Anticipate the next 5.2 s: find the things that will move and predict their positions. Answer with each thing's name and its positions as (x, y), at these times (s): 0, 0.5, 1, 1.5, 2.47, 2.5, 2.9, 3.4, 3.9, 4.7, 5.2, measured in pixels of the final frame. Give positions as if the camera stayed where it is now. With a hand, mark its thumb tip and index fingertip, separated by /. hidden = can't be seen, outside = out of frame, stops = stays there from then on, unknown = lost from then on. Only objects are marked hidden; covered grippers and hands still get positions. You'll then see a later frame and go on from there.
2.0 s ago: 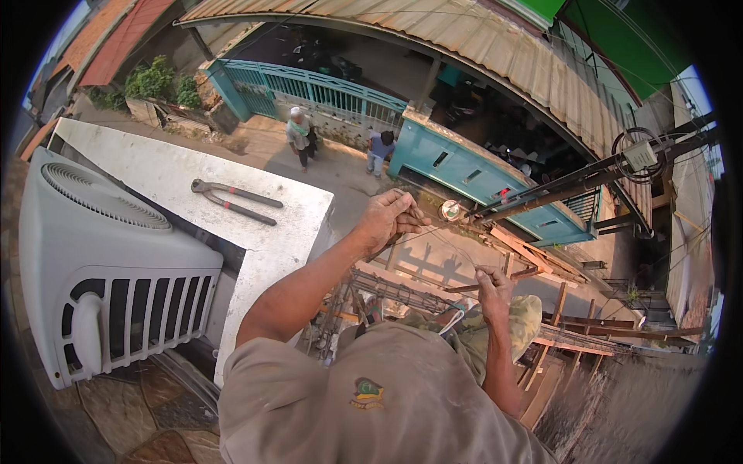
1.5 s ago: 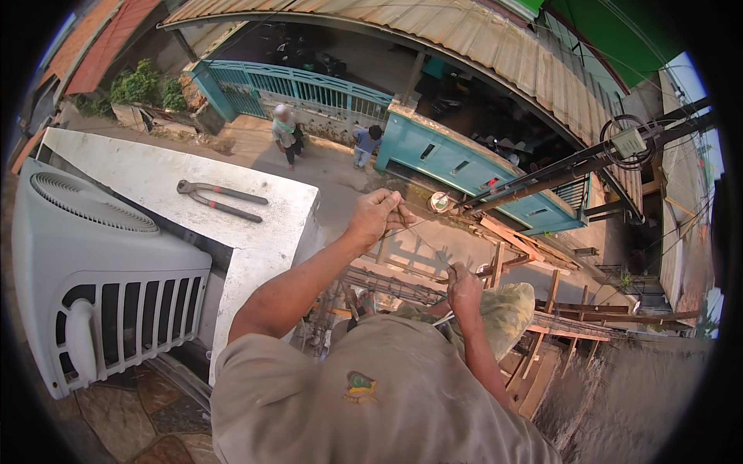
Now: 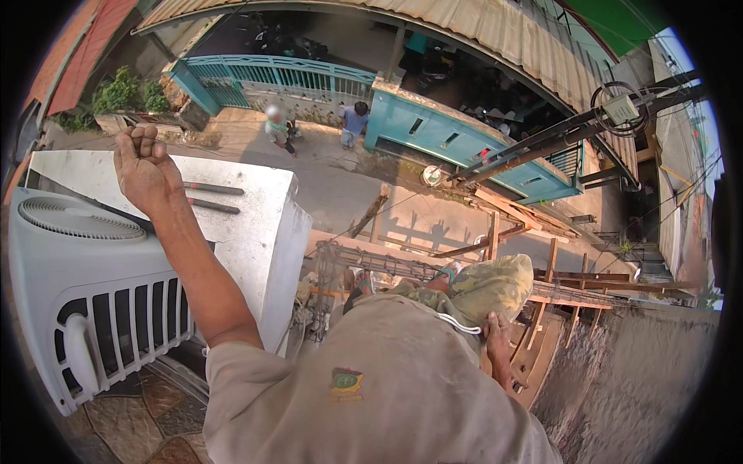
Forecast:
thin metal tie wire: hidden (435, 229) (431, 245) (433, 237) (419, 224) (419, 224) (405, 233) hidden hidden hidden hidden
left hand: (120, 140)/(133, 129) (369, 173)/(392, 175) (403, 204)/(412, 214) (379, 184)/(389, 194) (379, 179)/(394, 189) (376, 175)/(390, 186) (374, 175)/(385, 180) (330, 151)/(319, 145) (322, 159)/(308, 156) (322, 159)/(309, 158) (319, 166)/(306, 162)
right hand: (490, 313)/(485, 320) (455, 243)/(465, 216) (460, 261)/(461, 249) (463, 279)/(462, 271) (440, 241)/(431, 242) (445, 240)/(435, 240) (428, 265)/(427, 256) (508, 259)/(508, 252) (530, 280)/(530, 272) (465, 265)/(462, 266) (466, 310)/(462, 310)

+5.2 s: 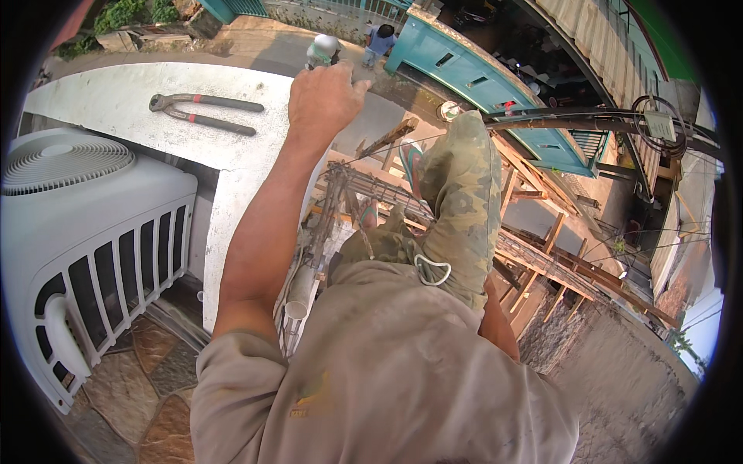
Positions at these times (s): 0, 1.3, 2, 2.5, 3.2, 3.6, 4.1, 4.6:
left hand: (365, 86)/(348, 78) (359, 84)/(339, 74) (356, 85)/(338, 72) (355, 81)/(334, 71) (349, 80)/(330, 74) (345, 74)/(328, 70) (347, 72)/(328, 67) (387, 27)/(389, 9)
right hand: (476, 271)/(472, 269) (452, 273)/(448, 274) (457, 291)/(452, 294) (480, 241)/(474, 246) (434, 209)/(435, 211) (435, 204)/(435, 207) (433, 200)/(434, 201) (440, 202)/(436, 201)

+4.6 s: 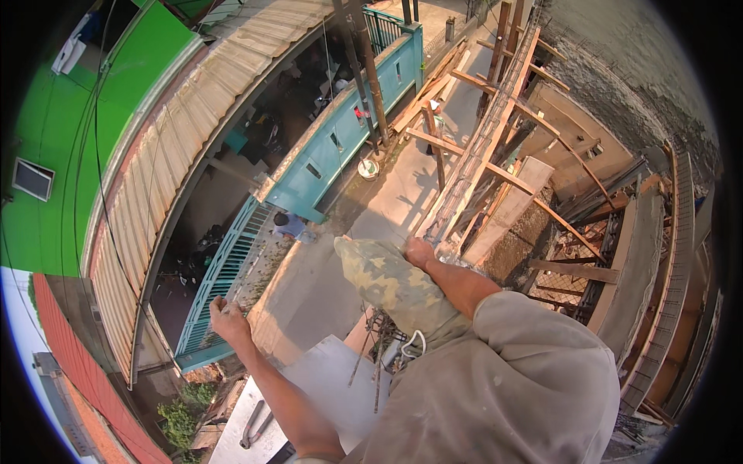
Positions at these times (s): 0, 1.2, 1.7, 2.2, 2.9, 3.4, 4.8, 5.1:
left hand: (231, 301)/(218, 296) (268, 293)/(257, 290) stops

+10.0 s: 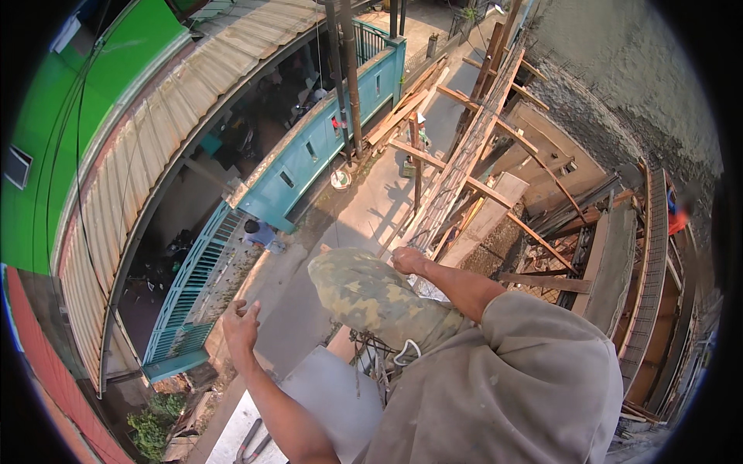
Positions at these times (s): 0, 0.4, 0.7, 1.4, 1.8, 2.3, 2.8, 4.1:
right hand: (393, 262)/(398, 263) (392, 260)/(395, 258) (398, 256)/(399, 255) (395, 260)/(398, 259) (396, 252)/(401, 251) (396, 258)/(398, 256) (400, 258)/(404, 259) (394, 243)/(400, 241)

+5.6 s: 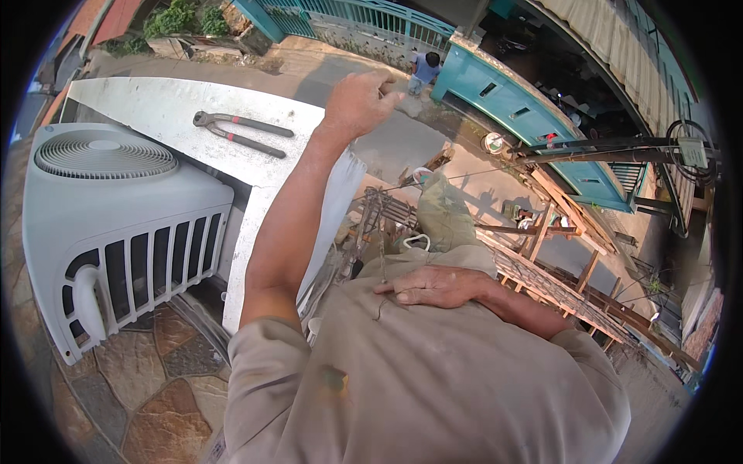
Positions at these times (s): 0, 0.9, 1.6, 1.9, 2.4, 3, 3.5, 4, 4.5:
left hand: (407, 90)/(397, 75) (385, 87)/(374, 89) (387, 103)/(361, 95) (391, 110)/(368, 99) (397, 114)/(380, 104) (396, 96)/(375, 99) (394, 89)/(376, 93) (369, 89)/(355, 85) (369, 81)/(346, 87)
right hand: (403, 291)/(388, 289) (470, 239)/(468, 247) (417, 152)/(414, 158) (412, 144)/(409, 151) (438, 204)/(436, 211) (472, 251)/(472, 258) (504, 246)/(505, 253) (455, 196)/(454, 199) (394, 214)/(398, 223)

